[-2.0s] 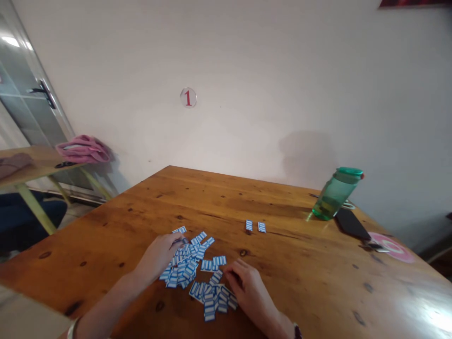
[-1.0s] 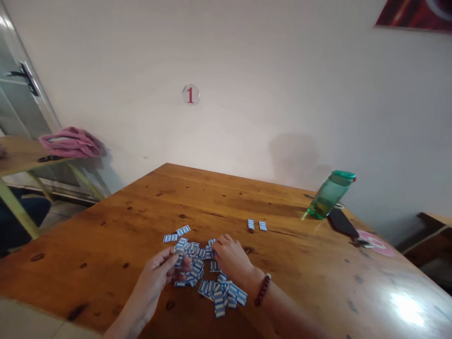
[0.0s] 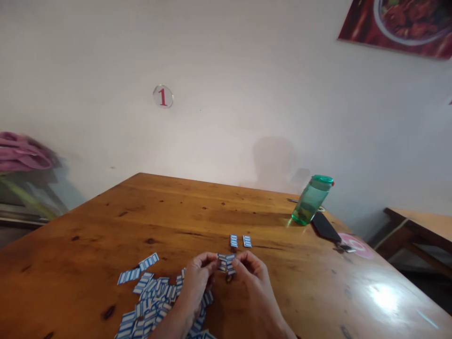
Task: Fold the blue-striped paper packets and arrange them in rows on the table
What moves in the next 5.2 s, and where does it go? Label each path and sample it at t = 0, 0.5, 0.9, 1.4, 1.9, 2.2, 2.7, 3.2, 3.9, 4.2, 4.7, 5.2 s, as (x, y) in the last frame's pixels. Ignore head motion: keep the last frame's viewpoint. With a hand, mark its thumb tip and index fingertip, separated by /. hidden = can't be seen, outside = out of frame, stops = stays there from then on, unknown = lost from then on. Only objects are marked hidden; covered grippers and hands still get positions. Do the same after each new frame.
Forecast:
blue-striped paper packet: (222, 263) (227, 265) (225, 264) (227, 263) (226, 265) (226, 266) (210, 251) (160, 235) (128, 237) (125, 237) (128, 237) (141, 234)
left hand: (224, 258)/(220, 264) (231, 263)/(231, 270) (226, 260)/(226, 265) (229, 262)/(232, 270) (230, 261)/(229, 273) (231, 260)/(230, 271) (211, 246)/(210, 254) (161, 234)/(159, 239) (132, 234)/(128, 235) (130, 234)/(124, 235) (133, 235)/(129, 236) (145, 233)/(143, 233)
right hand: (233, 259)/(235, 266) (231, 259)/(235, 268) (235, 257)/(237, 265) (231, 258)/(235, 266) (230, 261)/(235, 268) (229, 260)/(234, 269) (232, 260)/(233, 266) (208, 292)/(202, 295) (195, 303)/(178, 288) (186, 292)/(171, 285) (175, 299)/(167, 293) (180, 292)/(173, 297)

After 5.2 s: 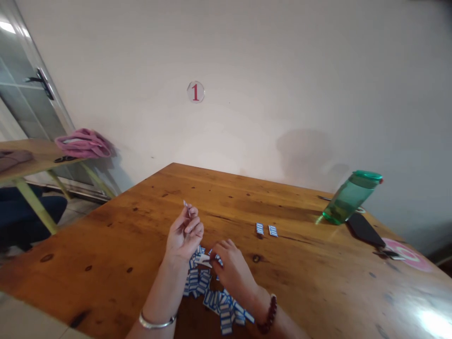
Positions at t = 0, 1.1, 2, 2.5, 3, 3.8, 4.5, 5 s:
blue-striped paper packet: (187, 208) (246, 242) (252, 247) (252, 248) (253, 249) (226, 225) (218, 219) (219, 220)
blue-striped paper packet: (218, 259) (249, 251) (254, 248) (253, 249) (254, 250) hidden hidden hidden
left hand: (190, 208)/(189, 207) (250, 240)/(250, 247) (253, 242)/(252, 249) (253, 243)/(255, 250) (255, 243)/(256, 252) (229, 223)/(225, 227) (221, 219)/(216, 221) (221, 219)/(218, 222)
right hand: (215, 259)/(210, 262) (253, 247)/(249, 244) (255, 241)/(259, 250) (254, 243)/(259, 251) (255, 243)/(259, 249) (244, 255)/(238, 258) (224, 282)/(221, 275) (227, 286)/(217, 273)

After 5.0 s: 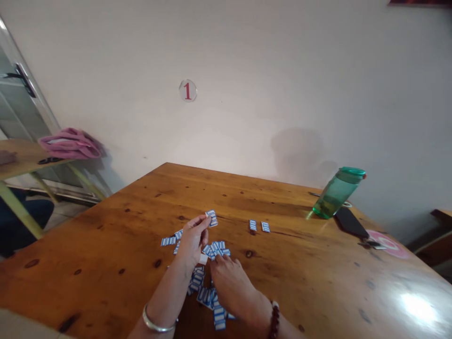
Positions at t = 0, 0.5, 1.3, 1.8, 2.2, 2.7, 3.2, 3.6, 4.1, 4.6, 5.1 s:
blue-striped paper packet: (212, 218) (214, 219) (231, 234) (230, 233) (234, 238) (237, 243) (240, 243) (241, 244) (241, 244) (240, 244) (219, 224)
blue-striped paper packet: hidden (221, 249) (241, 241) (240, 244) (241, 242) (240, 244) (241, 244) (242, 245) (243, 245) (242, 245) (241, 260)
left hand: (214, 217)/(210, 220) (215, 218)/(210, 220) (231, 230)/(230, 235) (231, 229)/(228, 236) (235, 234)/(233, 240) (240, 237)/(238, 243) (243, 239)/(241, 245) (243, 239)/(241, 246) (243, 238)/(241, 245) (241, 238)/(241, 245) (219, 222)/(217, 224)
right hand: (221, 282)/(211, 271) (222, 251)/(222, 249) (243, 236)/(245, 245) (243, 236)/(241, 244) (243, 236)/(247, 241) (242, 237)/(246, 242) (242, 237)/(247, 241) (244, 236)/(246, 241) (244, 236)/(247, 242) (244, 236)/(244, 242) (238, 252)/(235, 256)

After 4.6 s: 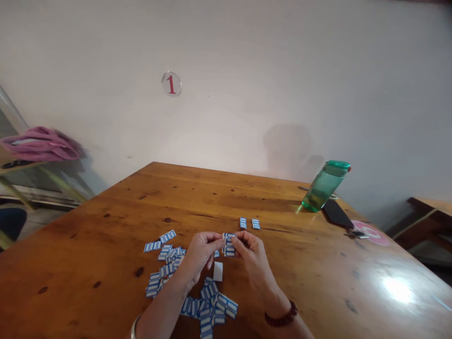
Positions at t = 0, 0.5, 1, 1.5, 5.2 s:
blue-striped paper packet: (228, 245) (205, 225) (169, 210) (168, 210) hidden
blue-striped paper packet: (230, 246) (229, 262) hidden hidden hidden
left hand: (229, 239)/(229, 246) (205, 223)/(203, 225) (171, 212)/(168, 215) (168, 214)/(167, 214) unknown
right hand: (231, 236)/(232, 242) (225, 253)/(223, 258) (214, 264)/(197, 259) (188, 265)/(187, 266) (179, 242)/(174, 242)

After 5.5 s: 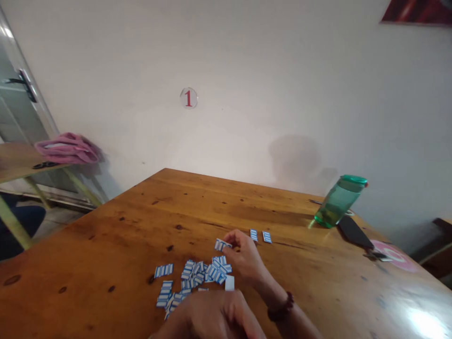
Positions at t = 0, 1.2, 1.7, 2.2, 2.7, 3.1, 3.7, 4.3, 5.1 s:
blue-striped paper packet: hidden (234, 249) (242, 258) (245, 258) stops
blue-striped paper packet: (222, 246) (252, 254) (245, 258) (246, 259) (247, 257) (247, 258) stops
left hand: outside (238, 245)/(235, 248) (244, 252)/(245, 257) (248, 254)/(246, 257) (248, 251)/(249, 254) (246, 255)/(247, 254) (247, 253)/(248, 254) (249, 253)/(251, 259) (249, 252)/(250, 259)
right hand: (223, 246)/(223, 244) (253, 248)/(248, 249) (247, 252)/(249, 249) (245, 252)/(248, 258) (248, 249)/(251, 256) (247, 251)/(249, 257) (247, 251)/(249, 259) (248, 250)/(250, 258) (248, 253)/(249, 253)

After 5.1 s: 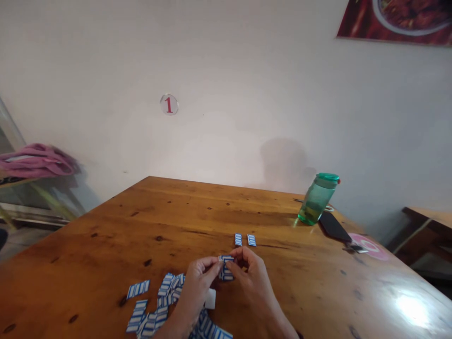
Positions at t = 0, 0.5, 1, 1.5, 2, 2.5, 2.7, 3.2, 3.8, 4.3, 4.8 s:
blue-striped paper packet: (225, 268) (226, 268) (226, 267) (226, 268) (228, 267) (208, 255) (166, 265) (121, 311) (115, 321) (185, 267) (223, 250)
blue-striped paper packet: hidden hidden hidden hidden hidden hidden hidden hidden (170, 288) (218, 257) (242, 257)
left hand: (228, 259)/(231, 267) (228, 261)/(231, 270) (229, 262)/(232, 268) (229, 262)/(231, 272) (228, 262)/(232, 264) (208, 254)/(209, 254) (165, 267)/(161, 263) (116, 325)/(113, 312) (113, 336)/(109, 321) (186, 271)/(182, 264) (222, 250)/(222, 251)
right hand: (228, 261)/(229, 260) (228, 260)/(230, 261) (229, 257)/(233, 264) (229, 257)/(233, 265) (230, 256)/(233, 265) (225, 253)/(223, 262) (204, 269)/(198, 275) (165, 288)/(156, 297) (172, 288)/(169, 289) (217, 249)/(214, 261) (244, 252)/(246, 260)

